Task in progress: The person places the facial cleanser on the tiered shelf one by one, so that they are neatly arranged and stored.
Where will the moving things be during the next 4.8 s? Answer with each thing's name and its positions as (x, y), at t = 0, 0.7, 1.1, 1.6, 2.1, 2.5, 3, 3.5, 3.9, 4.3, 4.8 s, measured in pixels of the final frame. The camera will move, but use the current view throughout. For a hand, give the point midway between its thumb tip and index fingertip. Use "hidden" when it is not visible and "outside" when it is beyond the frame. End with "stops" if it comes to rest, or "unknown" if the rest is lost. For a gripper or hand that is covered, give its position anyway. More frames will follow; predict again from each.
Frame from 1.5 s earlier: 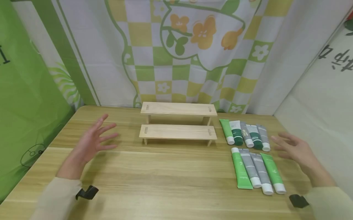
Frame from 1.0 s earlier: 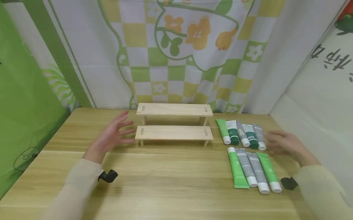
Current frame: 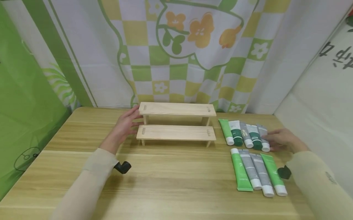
gray cleanser tube with white cap: (264, 138) (264, 138) (265, 139) (263, 134) (246, 127) (227, 118) (200, 111) (181, 102) (166, 93) (157, 89) (150, 90)
right hand: (267, 135) (263, 138) (263, 139) (265, 133) (247, 126) (229, 119) (203, 113) (184, 103) (169, 95) (160, 92) (154, 92)

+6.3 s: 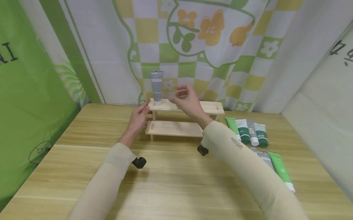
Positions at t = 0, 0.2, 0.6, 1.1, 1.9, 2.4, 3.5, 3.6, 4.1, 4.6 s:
right hand: (176, 94) (187, 99) (211, 107) (241, 115) (268, 123) (271, 127) (263, 132) stops

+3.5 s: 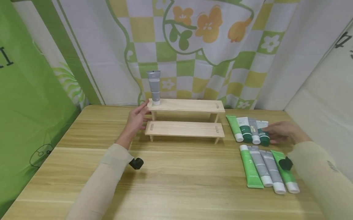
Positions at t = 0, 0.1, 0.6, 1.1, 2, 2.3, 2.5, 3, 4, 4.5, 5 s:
white and dark green cleanser tube: (264, 133) (264, 133) (264, 134) (266, 134) (253, 126) (246, 124) (239, 123) (223, 121) (185, 108) (179, 95) (173, 90)
right hand: (265, 130) (265, 130) (265, 130) (267, 130) (255, 121) (249, 118) (244, 118) (227, 117) (191, 105) (184, 93) (178, 88)

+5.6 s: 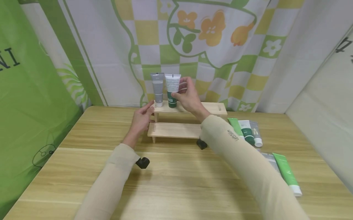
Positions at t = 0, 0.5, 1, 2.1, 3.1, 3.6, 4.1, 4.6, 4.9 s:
right hand: (178, 89) (177, 89) (177, 90) (216, 108) (260, 124) (267, 129) (265, 130) (260, 130) (258, 131)

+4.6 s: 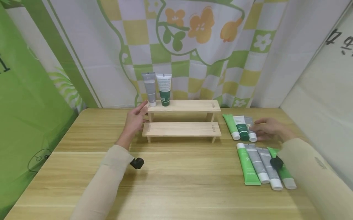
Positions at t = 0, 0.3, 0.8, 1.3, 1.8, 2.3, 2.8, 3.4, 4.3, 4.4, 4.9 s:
gray cleanser tube with gold lettering: (250, 129) (249, 129) (250, 129) (250, 129) (252, 127) (247, 124) (237, 120) (224, 117) (198, 100) (196, 99) (190, 90)
right hand: (254, 126) (252, 126) (250, 128) (252, 127) (255, 126) (248, 123) (240, 120) (227, 117) (203, 102) (201, 100) (195, 92)

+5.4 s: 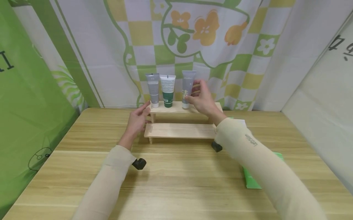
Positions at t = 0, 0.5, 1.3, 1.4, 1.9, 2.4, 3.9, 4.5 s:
right hand: (191, 91) (188, 92) (187, 93) (187, 94) (190, 97) (207, 102) (250, 124) (247, 129)

